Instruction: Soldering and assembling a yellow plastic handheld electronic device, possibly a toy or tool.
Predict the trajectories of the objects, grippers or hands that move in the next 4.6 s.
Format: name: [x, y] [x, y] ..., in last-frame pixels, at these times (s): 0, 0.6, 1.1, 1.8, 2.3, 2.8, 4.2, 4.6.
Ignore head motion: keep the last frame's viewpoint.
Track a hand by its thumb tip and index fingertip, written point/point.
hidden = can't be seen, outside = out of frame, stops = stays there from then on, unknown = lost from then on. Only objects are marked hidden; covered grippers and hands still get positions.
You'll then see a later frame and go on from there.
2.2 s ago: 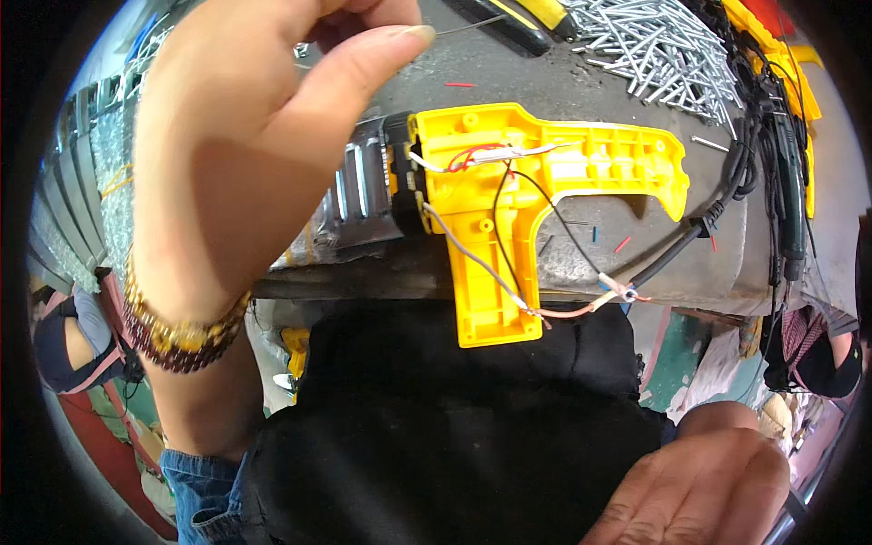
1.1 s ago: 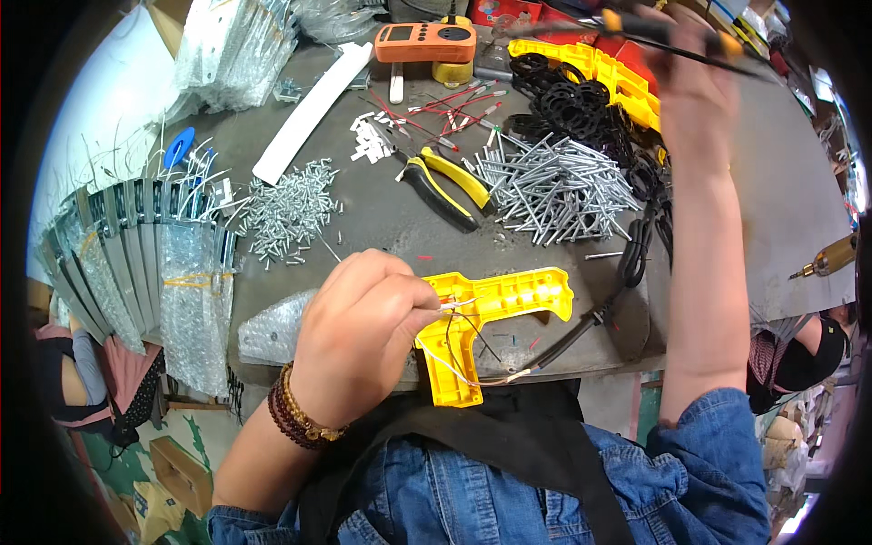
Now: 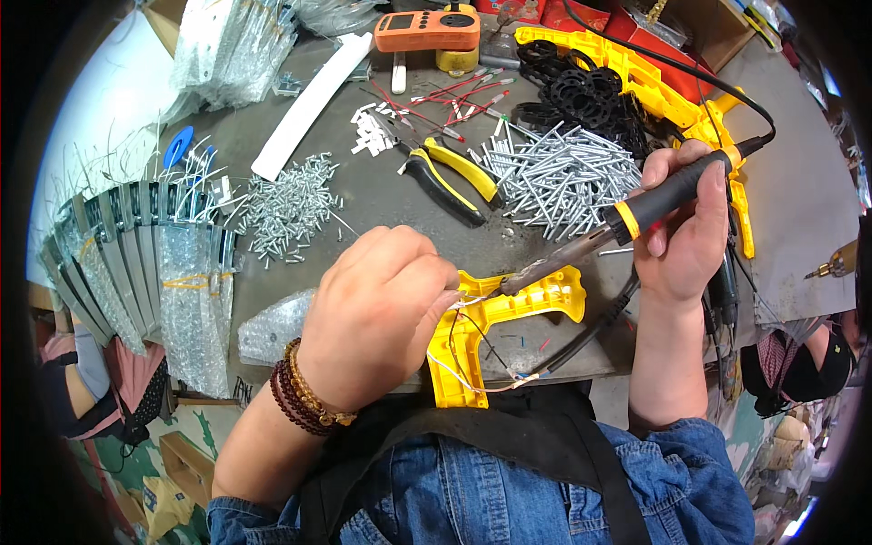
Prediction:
black and yellow soldering iron: [624, 222] [629, 226] [672, 279] [668, 265] [674, 267] [681, 267] [647, 333] [647, 331]
thin solder wire: [350, 230] [342, 244] [364, 293] [376, 295] [383, 300] [385, 302] [345, 324] [348, 322]
left hand: [442, 298]/[439, 285] [434, 303]/[433, 294] [467, 374]/[473, 371] [470, 357]/[475, 351] [479, 356]/[485, 350] [479, 356]/[482, 351] [439, 386]/[442, 373] [442, 387]/[451, 371]
right hand: [722, 164]/[680, 147] [728, 175]/[685, 155] [751, 225]/[719, 208] [751, 225]/[719, 199] [756, 227]/[722, 204] [762, 234]/[731, 207] [788, 318]/[741, 257] [786, 309]/[741, 246]

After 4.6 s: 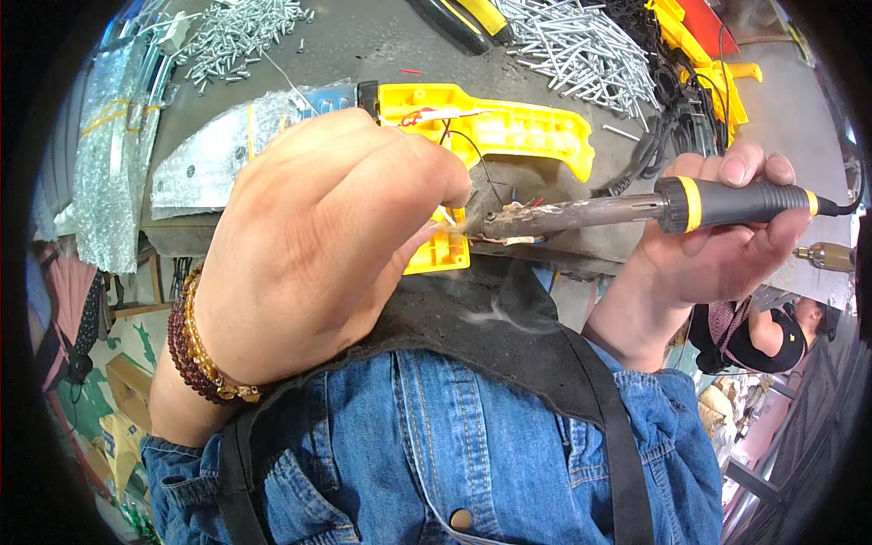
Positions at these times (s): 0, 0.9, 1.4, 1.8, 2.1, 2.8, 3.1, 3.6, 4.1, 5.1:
black and yellow soldering iron: [679, 204] [764, 217] hidden outside stops
yellow tool housing with bubble-wrapped blade: [436, 128] [436, 128] [436, 128] [437, 135] [449, 140] [449, 139] [450, 135] [445, 126] [444, 120] [436, 139]
thin solder wire: [297, 91] [293, 1] outside stops
black power cord: [613, 187] [613, 187] [613, 187] [613, 187] [651, 158] [648, 136] [661, 106] [642, 90] [637, 87] [644, 124]
left hand: [412, 231]/[435, 198] [346, 30]/outside [313, 109]/[329, 87] [372, 199]/[415, 167] [398, 208]/[433, 182] [409, 184]/[412, 170] [409, 184]/[409, 168] [412, 176]/[409, 162] [419, 165]/[412, 158] [407, 189]/[404, 174]
right hand: [812, 236]/[783, 152] [835, 257]/[824, 201] unknown

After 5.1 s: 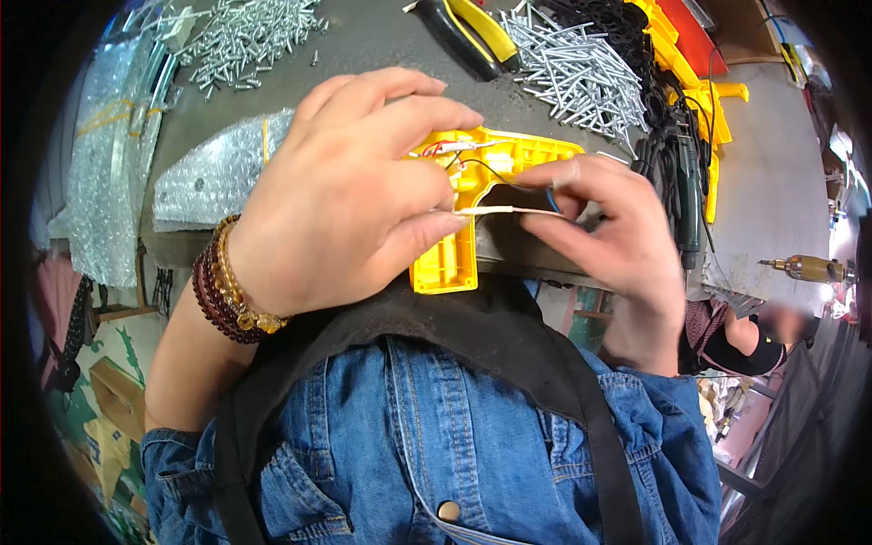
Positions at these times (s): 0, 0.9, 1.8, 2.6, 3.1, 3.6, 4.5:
yellow tool housing with bubble-wrapped blade: [455, 166] [450, 164] [436, 138] [440, 156] [470, 156] [461, 155] [461, 155]
black power cord: [643, 161] [671, 147] [618, 195] stops
left hand: [425, 212]/[423, 198] [390, 168]/[425, 136] [428, 154]/[445, 91] [391, 119]/[386, 106] [420, 134]/[414, 120] [424, 150]/[430, 89] [304, 213]/[305, 172]
right hand: [531, 224]/[533, 180] [567, 135]/[567, 126] [451, 227]/[463, 213] outside outside unknown

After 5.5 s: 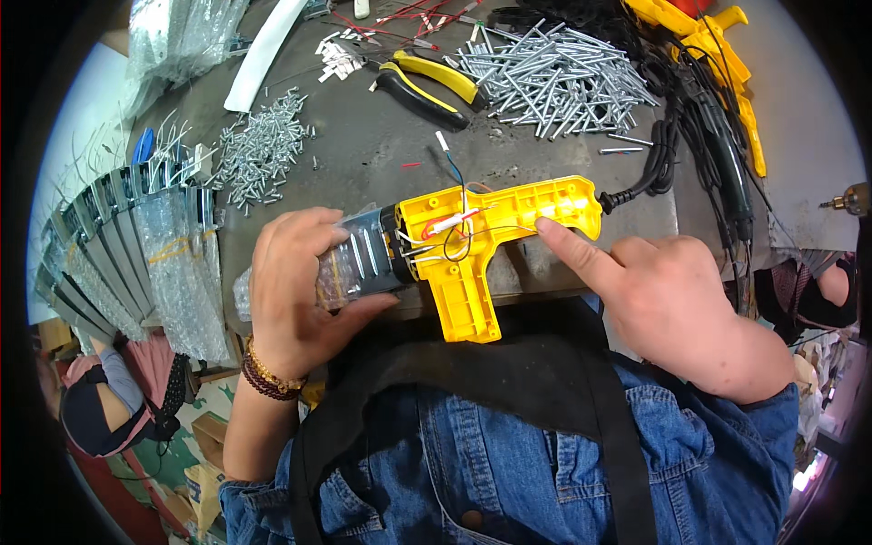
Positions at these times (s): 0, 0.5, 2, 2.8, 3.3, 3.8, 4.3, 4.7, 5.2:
yellow tool housing with bubble-wrapped blade: [441, 234] [442, 233] [441, 234] [442, 220] [445, 190] [442, 199] [442, 190] [438, 201] [423, 191]
small metal and black thermostat switch: hidden hidden hidden hidden [552, 318] [464, 282] [460, 270] stops
left hand: [376, 292]/[341, 232] [381, 292]/[338, 228] [375, 294]/[338, 223] [384, 282]/[400, 240] [448, 287]/[453, 254] [442, 315]/[410, 283] [444, 318]/[411, 280] [442, 316]/[412, 287] [449, 51]/[436, 40]
right hand: [620, 285]/[554, 228] [609, 311]/[534, 254] [502, 284]/[452, 240] [539, 276]/[486, 238] [534, 339]/[507, 266] [471, 312]/[457, 244] [484, 288]/[445, 233] [570, 421]/[494, 337] [755, 543]/outside

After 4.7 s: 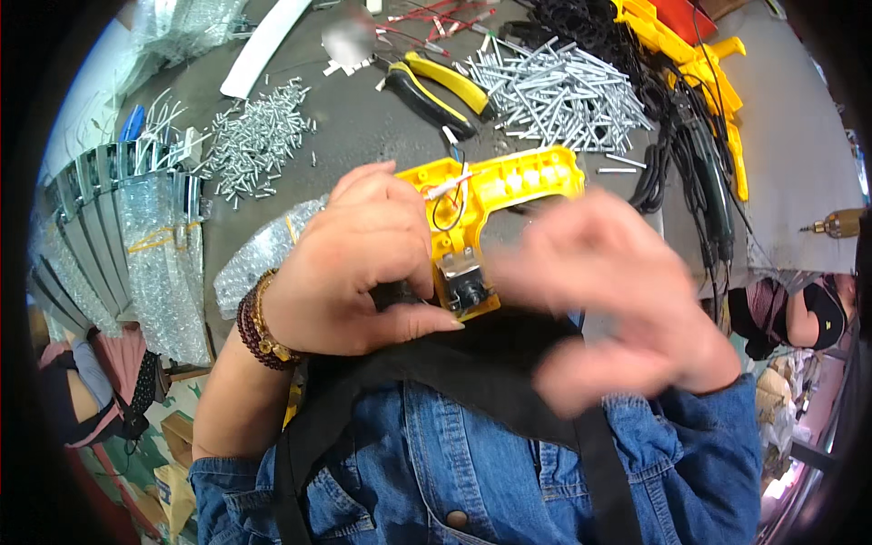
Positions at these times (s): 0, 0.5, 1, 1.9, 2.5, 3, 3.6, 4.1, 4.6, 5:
black and yellow soldering iron: hidden outside outside [662, 90] [592, 149] [605, 153] [603, 155] [598, 154] [594, 152] [586, 147]
thin solder wire: hidden hidden hidden hidden [408, 303] [418, 255] [431, 252] [430, 254] [347, 334] [347, 334]
left hand: [441, 324]/[415, 294] [464, 57]/[452, 44] [424, 156]/[413, 141] [432, 318]/[416, 281] [408, 346]/[376, 296] [398, 272]/[387, 252] [404, 269]/[395, 253] [410, 270]/[403, 255] [429, 180]/[427, 149] [412, 201]/[409, 189]
right hand: [578, 430]/[511, 349] [751, 535]/outside [757, 61]/[714, 19] [717, 81]/[690, 70] [696, 92]/[643, 76] [719, 111]/[665, 78] [718, 113]/[662, 70] [713, 112]/[657, 64] [710, 110]/[655, 69] [702, 106]/[640, 64]

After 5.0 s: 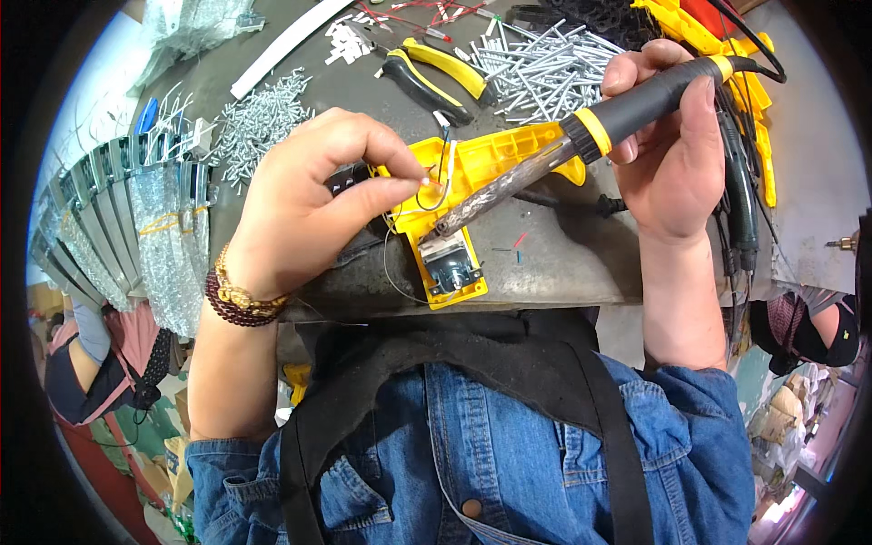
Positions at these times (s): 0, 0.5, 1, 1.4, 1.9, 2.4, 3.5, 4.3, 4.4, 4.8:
black and yellow soldering iron: [587, 135] [590, 135] [614, 128] [593, 128] [621, 126] [620, 127] [599, 131] [593, 135] [599, 133] [588, 127]
left hand: [396, 192]/[392, 179] [401, 231]/[399, 214] [401, 233]/[419, 183] [399, 232]/[416, 187] [406, 233]/[416, 180] [409, 235]/[420, 184] [398, 226]/[419, 195] [375, 259]/[388, 203] [341, 317]/[347, 270] [320, 332]/[322, 324]
right hand: [715, 89]/[643, 42] [717, 90]/[646, 43] [733, 96]/[667, 42] [716, 87]/[647, 40] [729, 87]/[665, 45] [719, 78]/[671, 49] [704, 79]/[653, 49] [696, 76]/[647, 48] [694, 73]/[647, 43] [690, 71]/[642, 45]

